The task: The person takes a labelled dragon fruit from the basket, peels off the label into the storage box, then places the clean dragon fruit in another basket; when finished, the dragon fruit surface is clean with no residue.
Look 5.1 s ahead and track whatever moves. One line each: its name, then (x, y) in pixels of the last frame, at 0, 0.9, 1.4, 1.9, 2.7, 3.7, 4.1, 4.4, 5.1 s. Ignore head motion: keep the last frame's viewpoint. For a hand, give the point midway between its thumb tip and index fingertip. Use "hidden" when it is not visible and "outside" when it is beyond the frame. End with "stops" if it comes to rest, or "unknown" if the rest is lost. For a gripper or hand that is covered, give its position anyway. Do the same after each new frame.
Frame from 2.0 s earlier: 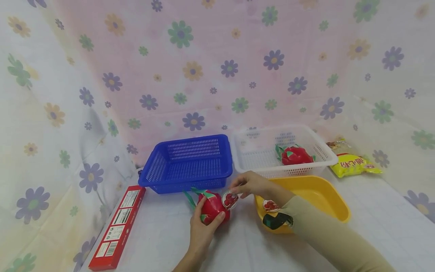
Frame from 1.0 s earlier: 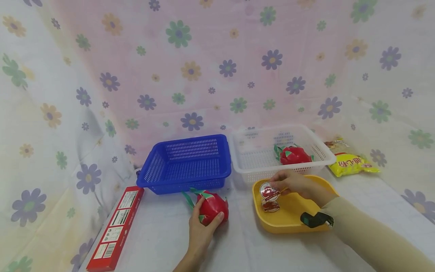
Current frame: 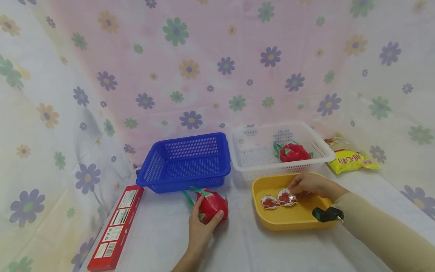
red dragon fruit with green tips: (212, 206) (212, 206) (212, 207) (214, 213) (218, 218) stops
right hand: (294, 193) (296, 193) (296, 192) (295, 192) (299, 179) (322, 156) stops

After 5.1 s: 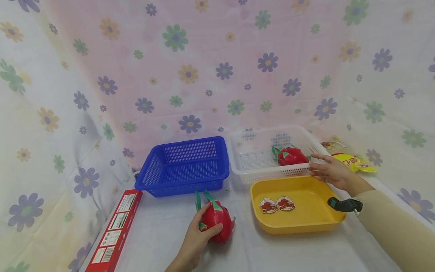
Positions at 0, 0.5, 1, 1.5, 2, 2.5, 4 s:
red dragon fruit with green tips: (217, 221) (217, 222) (216, 222) (216, 222) (219, 225) (225, 231) (219, 158)
left hand: (219, 213) (219, 215) (219, 215) (220, 215) (221, 218) (228, 222) (220, 149)

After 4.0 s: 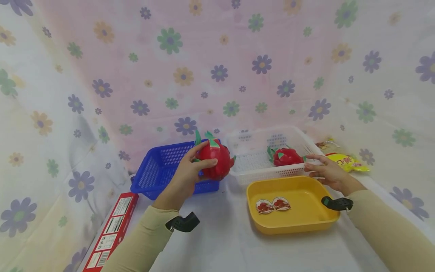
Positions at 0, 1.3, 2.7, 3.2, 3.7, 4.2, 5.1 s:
red dragon fruit with green tips: (215, 159) (241, 127) (249, 131) (249, 135) (249, 140) (249, 144) (263, 162)
left hand: (216, 151) (246, 117) (256, 122) (256, 127) (256, 132) (258, 137) (255, 137)

